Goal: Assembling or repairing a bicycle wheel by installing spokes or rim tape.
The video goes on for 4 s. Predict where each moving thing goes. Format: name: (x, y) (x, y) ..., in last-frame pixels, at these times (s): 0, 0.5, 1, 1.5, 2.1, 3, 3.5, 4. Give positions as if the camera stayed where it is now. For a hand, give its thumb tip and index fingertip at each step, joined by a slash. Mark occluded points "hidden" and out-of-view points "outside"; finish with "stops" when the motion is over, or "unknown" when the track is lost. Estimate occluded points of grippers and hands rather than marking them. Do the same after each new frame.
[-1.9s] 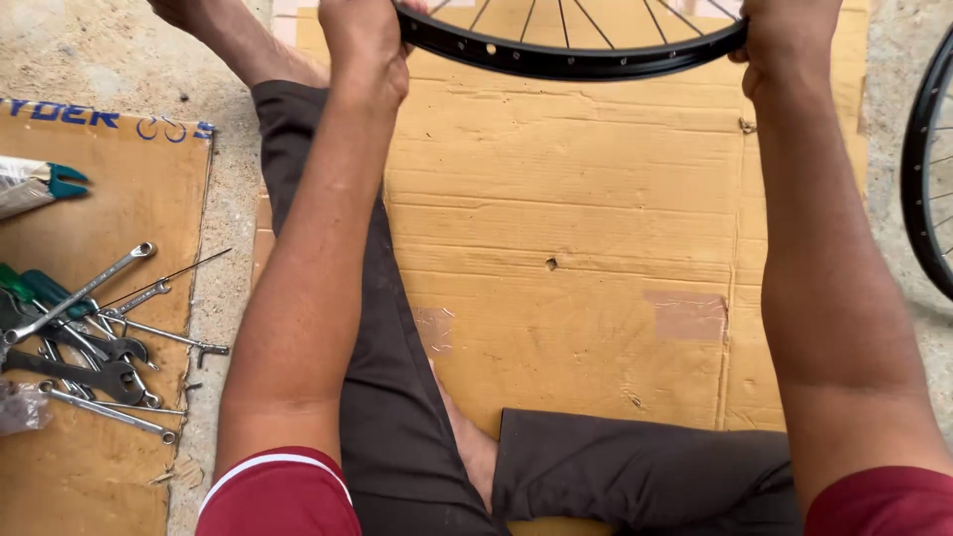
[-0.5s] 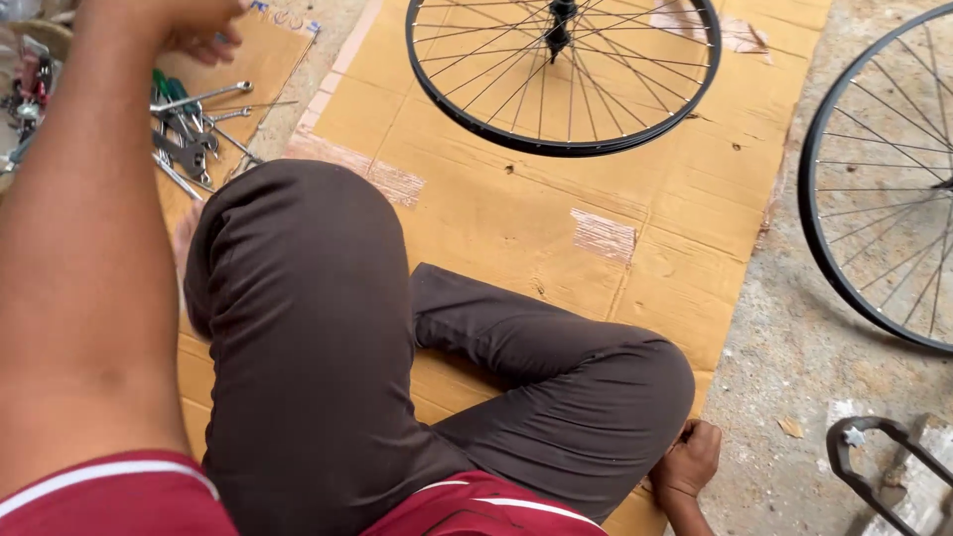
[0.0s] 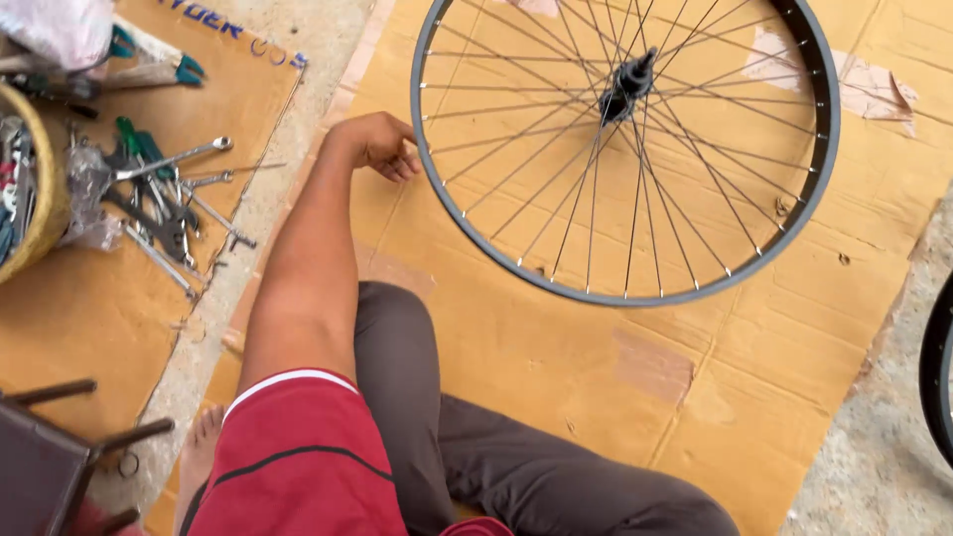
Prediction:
black spoked bicycle wheel: (625, 89) (625, 89) (625, 89) (625, 89) (609, 164) hidden hidden (677, 428)
round silver spoke wrench: hidden hidden outside (655, 77) (701, 204) (619, 490) (630, 518) outside
left hand: (406, 151)/(426, 152) (413, 75)/(411, 73) (432, 78)/(430, 72) (422, 73)/(420, 64) (418, 124)/(453, 134) unknown

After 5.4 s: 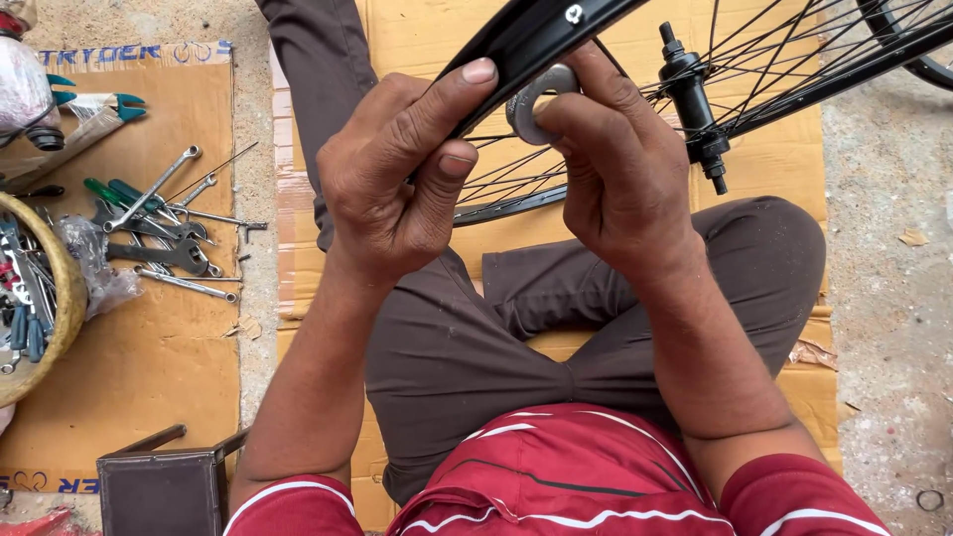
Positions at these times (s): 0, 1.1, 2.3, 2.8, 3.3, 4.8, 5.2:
black spoked bicycle wheel: (692, 107) (702, 68) (701, 70) (725, 32) (745, 1) (602, 147) (590, 150)
round silver spoke wrench: (541, 103) (474, 90) (486, 180) (507, 212) (515, 223) (431, 169) (388, 180)
left hand: (478, 140)/(476, 72) (441, 133)/(441, 76) (464, 64)/(458, 48) unknown
right hand: (544, 119)/(546, 103) (447, 92)/(458, 36) (497, 182)/(509, 181) (533, 232)/(537, 216) (508, 223)/(521, 224) (400, 210)/(436, 165) (393, 188)/(393, 135)

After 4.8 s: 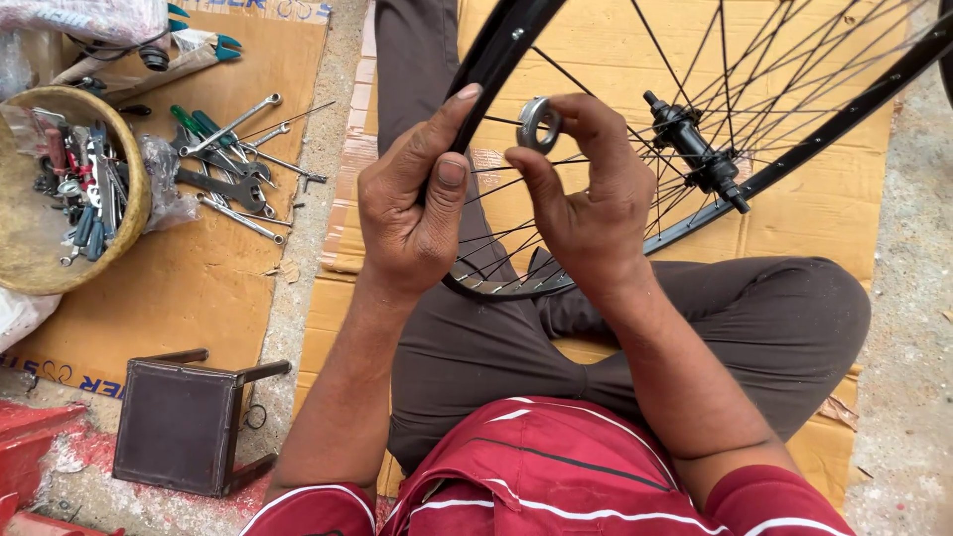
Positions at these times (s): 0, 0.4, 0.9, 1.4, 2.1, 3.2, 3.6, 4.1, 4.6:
black spoked bicycle wheel: (694, 149) (662, 162) (629, 154) (645, 198) (619, 200) (533, 278) (641, 171) (695, 159) (701, 144)
round silver spoke wrench: (539, 125) (498, 128) (526, 116) (537, 139) (557, 136) (573, 142) (531, 163) (493, 176) (514, 145)
left hand: (463, 158)/(465, 104) (465, 151)/(467, 91) (483, 149)/(470, 88) (499, 174)/(488, 133) (507, 188)/(489, 146) (510, 204)/(495, 164) (495, 190)/(493, 149) (461, 201)/(464, 153) (487, 217)/(457, 170)
right hand: (501, 159)/(545, 122) (502, 135)/(512, 87) (511, 130)/(510, 102) (514, 151)/(525, 95) (535, 144)/(536, 100) (552, 157)/(550, 136) (510, 186)/(525, 149) (479, 206)/(492, 129) (497, 184)/(515, 150)

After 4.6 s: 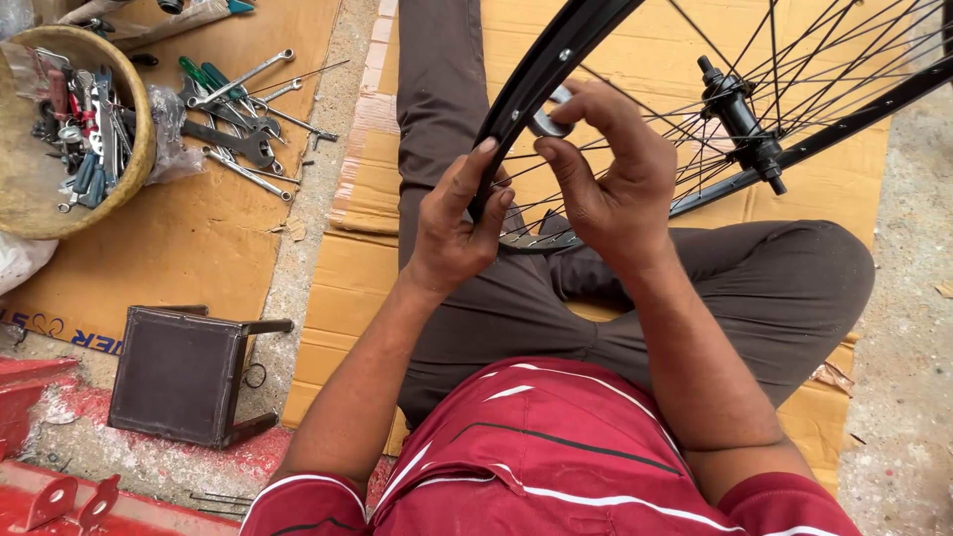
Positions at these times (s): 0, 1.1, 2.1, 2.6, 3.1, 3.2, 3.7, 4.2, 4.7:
black spoked bicycle wheel: (740, 124) (727, 131) (741, 140) (748, 141) (752, 141) (749, 148) (746, 136) (750, 136) (742, 143)
round silver spoke wrench: (551, 115) (572, 116) (591, 167) (547, 176) (540, 168) (548, 177) (543, 156) (550, 163) (537, 168)
left hand: (511, 191)/(489, 139) (518, 189)/(509, 134) (527, 203)/(535, 148) (520, 199)/(526, 141) (513, 198)/(515, 140) (515, 200)/(520, 142) (510, 198)/(522, 135) (519, 195)/(525, 136) (506, 200)/(510, 140)
right hand: (530, 154)/(552, 120) (582, 125)/(600, 126) (614, 151)/(618, 142) (532, 175)/(559, 118) (525, 206)/(545, 139) (537, 195)/(556, 149) (538, 175)/(547, 131) (536, 165)/(560, 120) (523, 216)/(543, 177)

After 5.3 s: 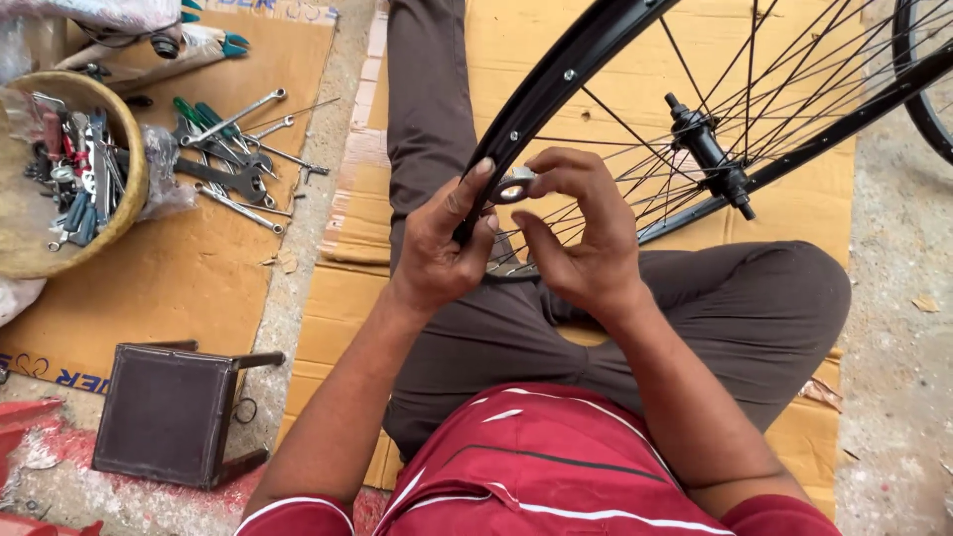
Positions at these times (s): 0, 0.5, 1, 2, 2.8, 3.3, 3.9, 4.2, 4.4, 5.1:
black spoked bicycle wheel: (707, 153) (717, 157) (711, 151) (709, 165) (712, 169) (709, 162) (701, 151) (697, 153) (698, 152) (687, 155)
round silver spoke wrench: (512, 186) (519, 180) (552, 152) (513, 165) (512, 173) (507, 156) (541, 152) (494, 187) stops
left hand: (487, 215)/(486, 160) (487, 209)/(498, 148) (497, 200)/(496, 140) (476, 208)/(488, 145) (476, 212)/(483, 155) (473, 214)/(476, 156) (484, 223)/(456, 177) stops
right hand: (509, 223)/(524, 193) (521, 187)/(526, 154) (531, 181)/(572, 137) (499, 177)/(519, 124) (505, 206)/(524, 173) (498, 188)/(503, 147) (523, 181)/(540, 159) (495, 204)/(491, 177) (505, 192)/(493, 176) (488, 204)/(490, 173)

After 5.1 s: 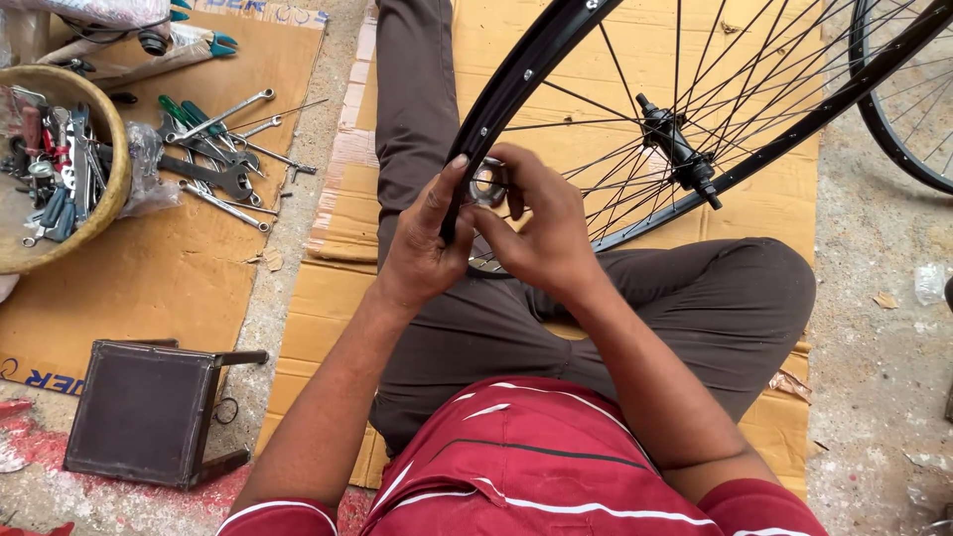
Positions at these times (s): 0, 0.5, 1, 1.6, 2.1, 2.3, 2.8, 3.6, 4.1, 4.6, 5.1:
black spoked bicycle wheel: (676, 149) (677, 144) (678, 145) (679, 143) (667, 146) (671, 146) (672, 141) (659, 142) (629, 133) (706, 155) (741, 165)
round silver spoke wrench: (487, 183) (495, 173) (487, 175) (494, 177) (494, 178) (492, 168) (498, 170) (537, 164) (618, 172) (617, 194) (589, 159)
left hand: (467, 209)/(459, 158) (469, 209)/(465, 150) (467, 209)/(458, 157) (465, 208)/(463, 149) (471, 208)/(465, 149) (466, 210)/(461, 150) (472, 204)/(464, 151) (494, 203)/(503, 133) (573, 258)/(549, 154) (561, 224)/(587, 164) (523, 189)/(545, 144)
right hand: (480, 194)/(483, 162) (498, 195)/(497, 168) (480, 201)/(485, 157) (493, 174)/(494, 149) (484, 194)/(506, 156) (477, 198)/(484, 146) (492, 173)/(511, 124) (511, 156)/(521, 130) (607, 184)/(624, 177) (596, 180)/(611, 172) (561, 176)/(618, 102)

